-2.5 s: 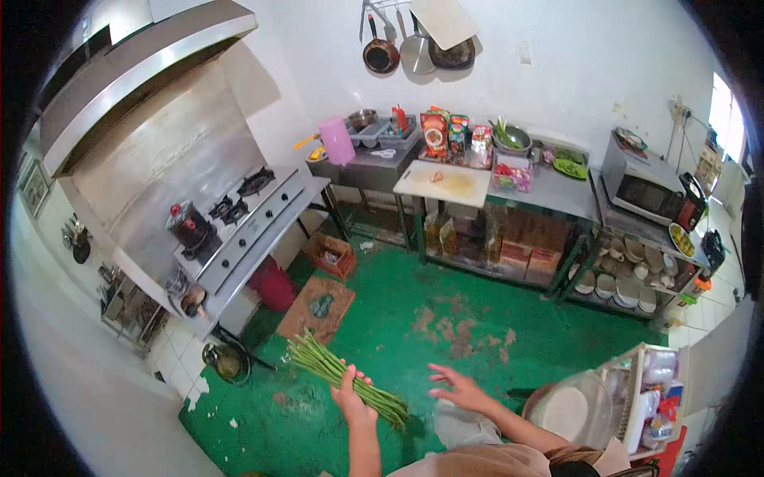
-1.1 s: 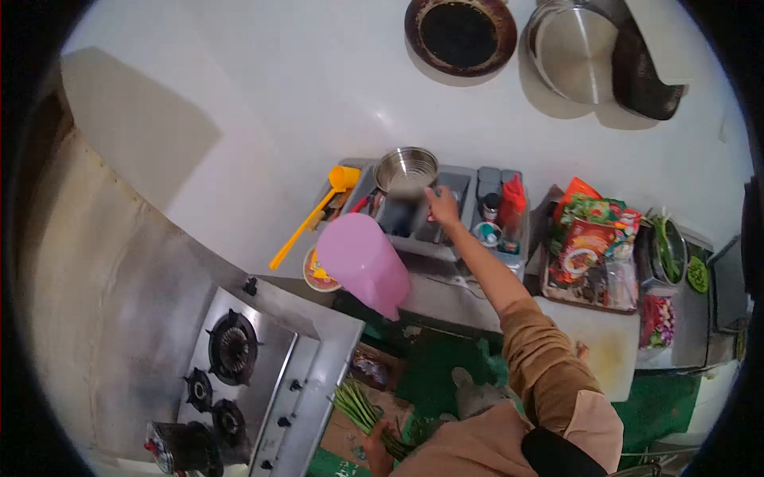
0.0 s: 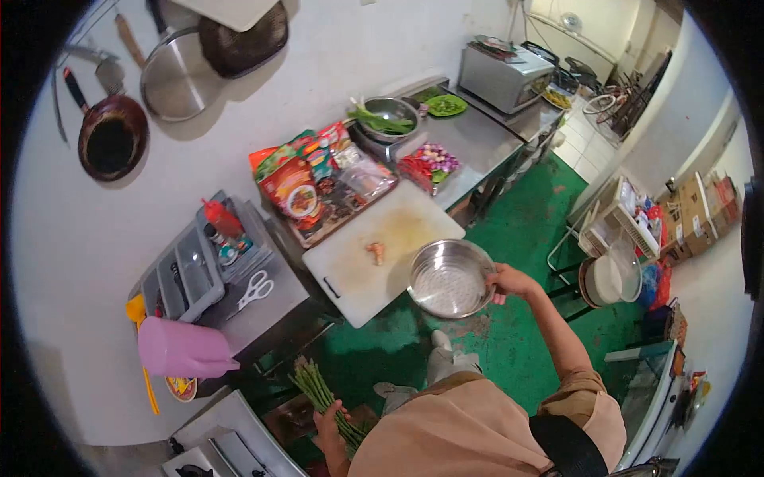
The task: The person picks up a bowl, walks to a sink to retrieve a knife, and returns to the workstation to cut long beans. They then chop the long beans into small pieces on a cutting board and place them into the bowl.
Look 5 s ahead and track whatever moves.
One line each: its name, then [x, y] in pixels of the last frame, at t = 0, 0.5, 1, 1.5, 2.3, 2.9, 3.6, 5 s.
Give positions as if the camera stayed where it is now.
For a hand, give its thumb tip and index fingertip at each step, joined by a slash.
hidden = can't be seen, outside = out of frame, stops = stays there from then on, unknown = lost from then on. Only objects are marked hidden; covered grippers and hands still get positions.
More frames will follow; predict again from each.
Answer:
steel bowl: [451, 278] [521, 176] [480, 144] stops
bunch of long beans: [325, 403] [464, 316] [445, 278] [433, 283] [426, 190] [390, 183] [356, 235] [353, 255]
small pile of ginger pieces: [376, 252] [376, 252] [376, 252] [376, 256] [436, 156] [427, 158] stops
left hand: [335, 401]/[326, 398] [463, 334]/[455, 335] [454, 305]/[440, 304] [454, 310]/[432, 310] [441, 231]/[419, 231] [384, 216]/[364, 199] [372, 249]/[362, 225] [355, 283]/[347, 272]
right hand: [486, 282]/[483, 282] [534, 194]/[530, 200] [489, 156]/[487, 161] [384, 235]/[372, 234] [435, 143]/[432, 133] [444, 166]/[438, 164] [400, 218]/[389, 209] [377, 243]/[370, 242]

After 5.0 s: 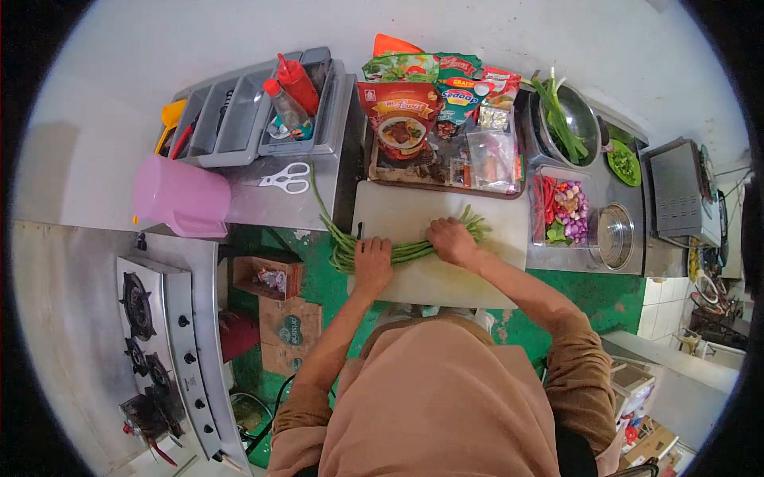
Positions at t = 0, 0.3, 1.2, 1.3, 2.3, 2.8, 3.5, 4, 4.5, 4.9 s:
bunch of long beans: [400, 250] [394, 268] [368, 234] [402, 217] [394, 211] [422, 216] [408, 212] stops
left hand: [384, 259]/[386, 243] [372, 281]/[374, 264] [319, 216]/[319, 202] [362, 216]/[370, 201] [434, 247]/[433, 214] [444, 254]/[438, 217] [585, 266]/[578, 243] [515, 358]/[506, 350] [393, 453]/[386, 455] [444, 432]/[446, 431]
right hand: [440, 242]/[435, 235] [426, 263]/[423, 254] [449, 245]/[446, 222] [469, 229]/[465, 209] [459, 243]/[469, 204] [534, 252]/[558, 227] [669, 251]/[670, 246] [550, 355]/[546, 356] [401, 401]/[395, 400] [317, 458]/[316, 455]

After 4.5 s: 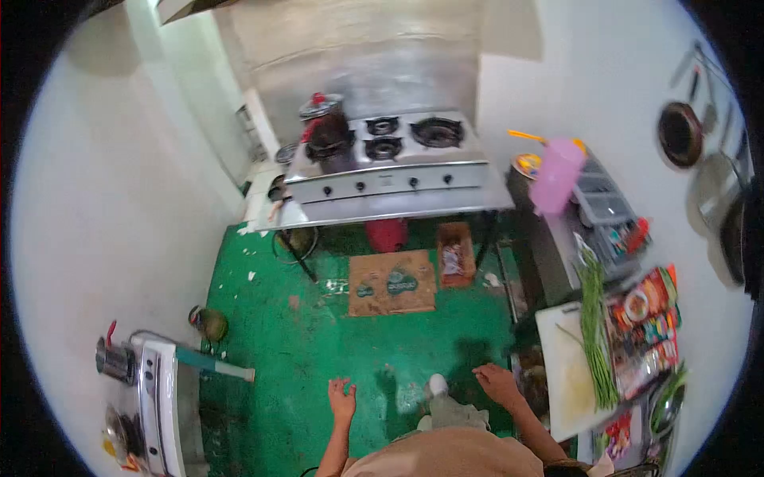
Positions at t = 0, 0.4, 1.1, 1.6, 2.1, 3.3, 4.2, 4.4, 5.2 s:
blue-grey kitchen knife: hidden hidden hidden hidden hidden [244, 96] [250, 103] [244, 99] [233, 126]
left hand: [353, 388]/[347, 380] [352, 438]/[350, 441] [227, 356]/[229, 357] [204, 291]/[206, 296] [192, 227]/[192, 232] [231, 141]/[232, 144] [243, 138]/[243, 141] [242, 139]/[243, 141] [261, 147]/[263, 152]
right hand: [479, 375]/[476, 370] [359, 305]/[358, 305] [243, 289]/[243, 287] [207, 212]/[208, 211] [252, 207]/[257, 209] [243, 103]/[243, 104] [248, 112]/[250, 112] [244, 104]/[246, 106] [240, 125]/[241, 125]

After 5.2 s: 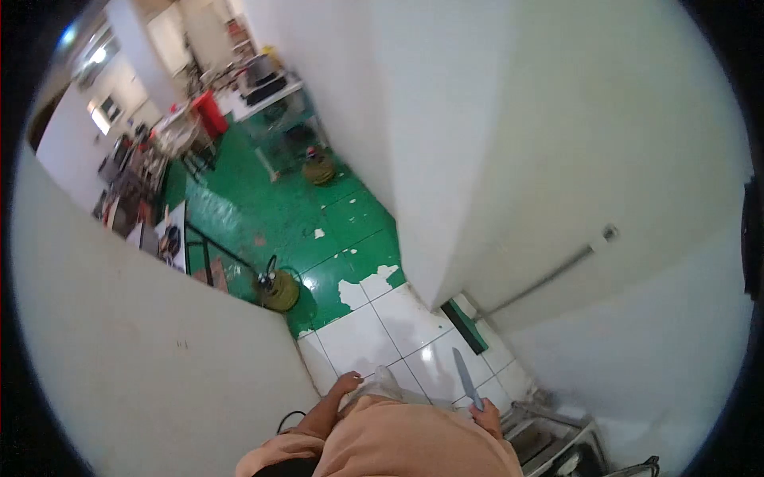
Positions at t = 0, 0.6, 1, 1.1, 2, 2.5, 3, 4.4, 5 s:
blue-grey kitchen knife: [467, 378] [337, 205] [241, 132] [233, 135] [165, 138] [168, 152] [121, 174] [107, 197] [110, 195]
left hand: [366, 380]/[361, 375] [303, 310]/[304, 313] [271, 271]/[275, 276] [262, 256]/[264, 261] [130, 105]/[134, 96] [107, 129]/[111, 122] [103, 160]/[103, 161] [93, 214]/[92, 214] [103, 218]/[103, 219]
right hand: [472, 404]/[476, 404] [361, 230]/[365, 221] [259, 146]/[263, 144] [247, 147]/[251, 144] [177, 139]/[179, 137] [177, 153]/[180, 152] [130, 172]/[132, 172] [115, 196]/[117, 196] [118, 194]/[120, 194]

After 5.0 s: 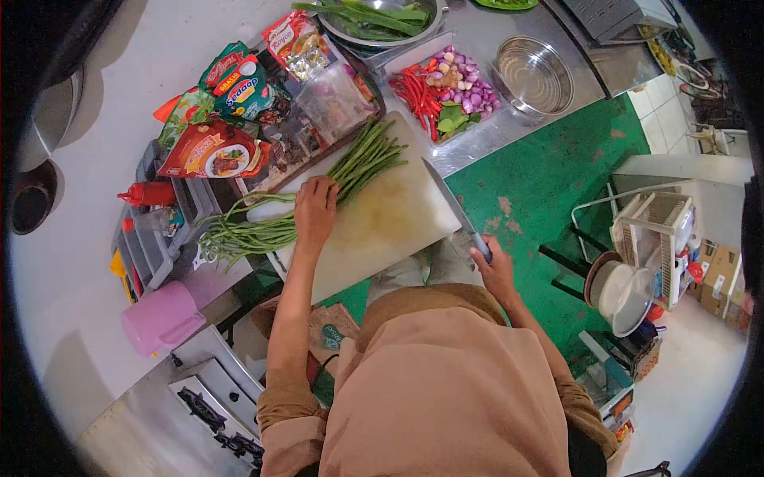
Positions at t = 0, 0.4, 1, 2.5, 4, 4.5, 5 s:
blue-grey kitchen knife: [458, 211] [465, 205] [467, 206] [471, 206] [504, 72] [420, 146] [416, 155]
few long bean strands: hidden hidden hidden [354, 243] [387, 242] [343, 248] [345, 247]
left hand: [337, 189]/[332, 182] [338, 186]/[332, 172] [335, 172]/[328, 164] [378, 217]/[375, 199] [355, 293]/[350, 281] [265, 297]/[254, 280] [391, 229]/[392, 209]
right hand: [472, 249]/[478, 240] [477, 243]/[484, 236] [479, 243]/[486, 233] [486, 243]/[492, 233] [427, 161]/[453, 133] [407, 210]/[416, 202] [418, 207]/[428, 197]

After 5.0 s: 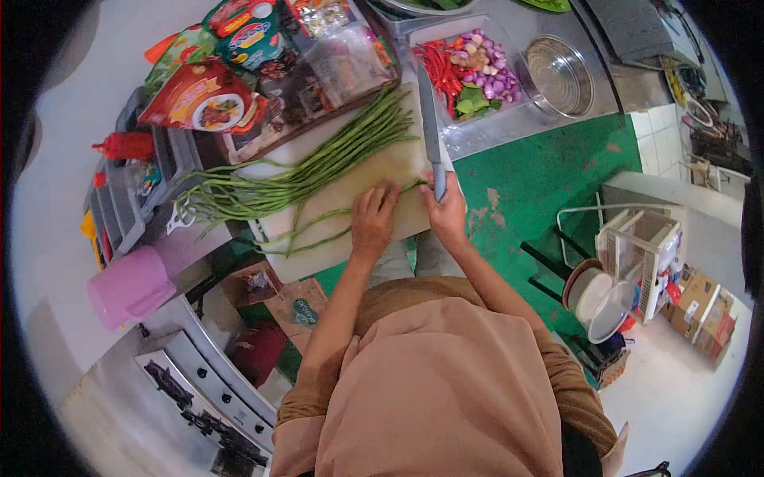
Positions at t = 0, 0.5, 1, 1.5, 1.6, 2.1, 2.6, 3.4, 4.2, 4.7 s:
blue-grey kitchen knife: [431, 131] [449, 203] [444, 207] [432, 216] [432, 216] [427, 207] [445, 219] [435, 133] hidden hidden
few long bean strands: [340, 222] [347, 214] [352, 212] [353, 211] [352, 211] [354, 210] [351, 215] [340, 220] [316, 233] [320, 224]
left hand: [392, 207]/[396, 185] [396, 198]/[403, 181] [400, 195]/[411, 181] [403, 195]/[407, 188] [403, 195]/[406, 188] [405, 192]/[408, 187] [403, 189]/[403, 183] [399, 191]/[397, 184] [396, 194]/[391, 190] [395, 198]/[390, 191]
right hand: [425, 187]/[437, 178] [458, 249]/[466, 221] [454, 251]/[459, 221] [452, 265]/[448, 234] [453, 266]/[449, 235] [451, 267]/[445, 230] [461, 264]/[459, 233] [440, 179]/[444, 159] [424, 172]/[417, 168] [414, 171]/[410, 164]

